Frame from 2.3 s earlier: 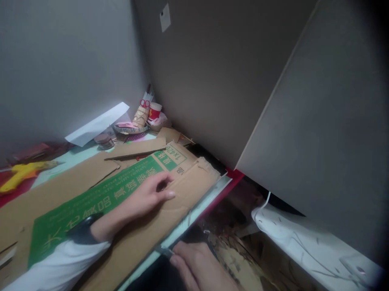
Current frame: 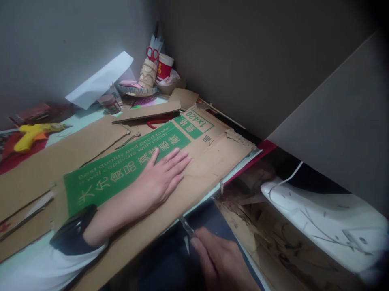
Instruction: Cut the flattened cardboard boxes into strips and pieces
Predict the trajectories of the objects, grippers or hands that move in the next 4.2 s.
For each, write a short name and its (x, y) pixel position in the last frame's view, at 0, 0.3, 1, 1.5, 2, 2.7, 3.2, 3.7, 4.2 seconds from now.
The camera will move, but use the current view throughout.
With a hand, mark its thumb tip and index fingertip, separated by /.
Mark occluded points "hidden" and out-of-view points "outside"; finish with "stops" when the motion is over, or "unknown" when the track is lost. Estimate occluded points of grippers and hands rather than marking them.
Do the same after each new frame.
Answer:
metal utility knife: (188, 229) (190, 228) (197, 231) (193, 229) (188, 224) (184, 237) (181, 246) (175, 252) (175, 245)
right hand: (193, 238)/(196, 259) (196, 235)/(199, 259) (205, 241)/(214, 265) (194, 233)/(191, 244) (188, 226)/(181, 237) unknown

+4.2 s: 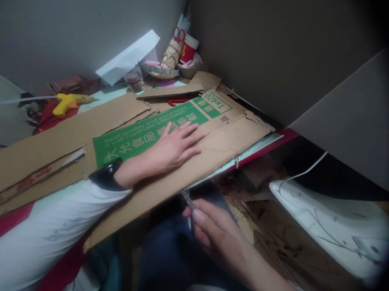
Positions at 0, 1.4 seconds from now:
metal utility knife: (190, 203) (198, 188)
left hand: (200, 150)/(205, 136) (179, 154)/(166, 165)
right hand: (190, 206)/(183, 217) (204, 190)/(205, 208)

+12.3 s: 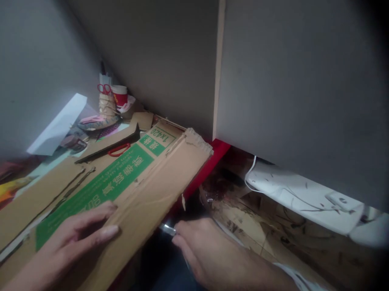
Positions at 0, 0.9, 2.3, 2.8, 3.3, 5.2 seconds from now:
flattened cardboard box with green print: (105, 195) (103, 192) (93, 203) (82, 207) (70, 210) (83, 201)
metal utility knife: (170, 230) (152, 250) (136, 277) (130, 282) (138, 262) (120, 290)
left hand: (119, 223)/(120, 227) (127, 210)/(126, 217) (129, 212)/(120, 222) (124, 222)/(124, 225) (117, 200)/(108, 218) (123, 191)/(109, 209)
right hand: (181, 242)/(184, 253) (160, 258)/(163, 271) (147, 286)/outside (141, 283)/outside (147, 273)/(147, 285) outside

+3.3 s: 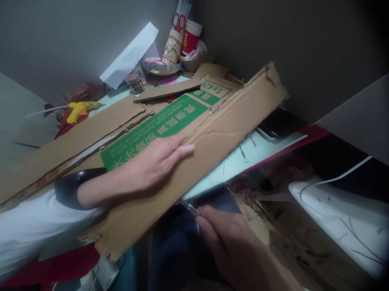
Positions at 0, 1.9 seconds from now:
metal utility knife: (192, 209) (175, 222)
left hand: (199, 146)/(182, 159) (197, 140)/(178, 152)
right hand: (203, 222)/(199, 231) (183, 227)/(180, 246)

